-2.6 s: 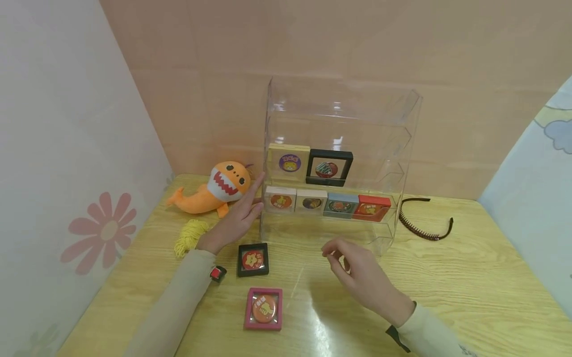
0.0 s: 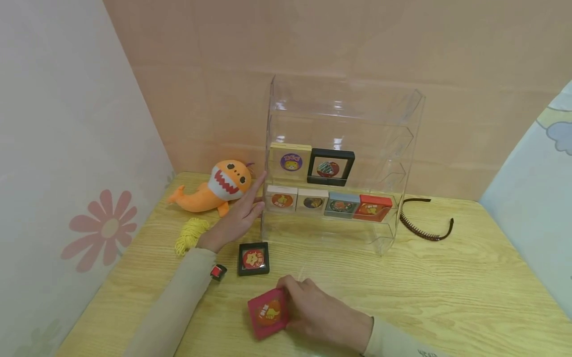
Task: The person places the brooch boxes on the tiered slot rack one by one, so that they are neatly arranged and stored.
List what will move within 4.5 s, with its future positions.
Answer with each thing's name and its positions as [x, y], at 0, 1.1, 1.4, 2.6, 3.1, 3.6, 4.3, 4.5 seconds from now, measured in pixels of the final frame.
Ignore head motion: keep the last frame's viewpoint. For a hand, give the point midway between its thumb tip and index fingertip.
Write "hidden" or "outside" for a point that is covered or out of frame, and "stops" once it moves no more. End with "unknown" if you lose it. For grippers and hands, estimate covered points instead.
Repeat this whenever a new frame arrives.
pink brooch box: [269, 312] [274, 307] [277, 301] [290, 265] [291, 250] [294, 238] [296, 227] [296, 225]
right hand: [284, 314] [291, 304] [294, 298] [307, 267] [306, 252] [310, 241] [312, 230] [312, 228]

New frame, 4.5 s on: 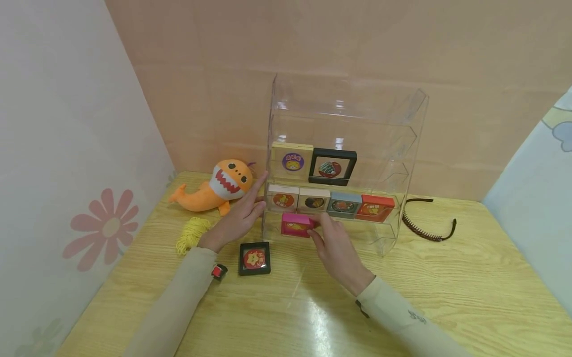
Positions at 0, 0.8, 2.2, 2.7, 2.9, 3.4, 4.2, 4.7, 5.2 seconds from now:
pink brooch box: [297, 225] [284, 226] stops
right hand: [313, 229] [299, 228] [303, 226] [302, 232] [297, 241] [284, 254] [273, 263] [269, 262] [267, 262]

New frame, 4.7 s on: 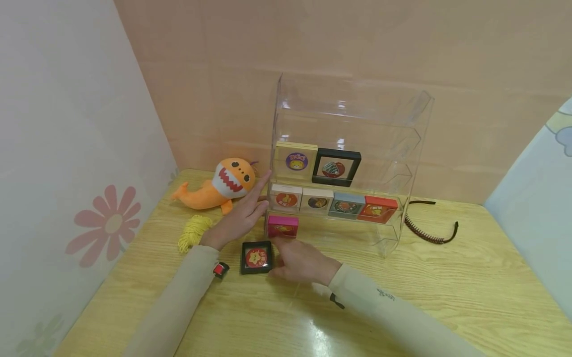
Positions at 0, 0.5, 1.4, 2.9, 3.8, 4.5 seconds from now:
black brooch box with red and gold badge: [256, 257] [255, 260] [258, 267] [285, 246] [320, 223] [313, 228]
right hand: [271, 261] [269, 261] [273, 270] [303, 247] [338, 227] [330, 231]

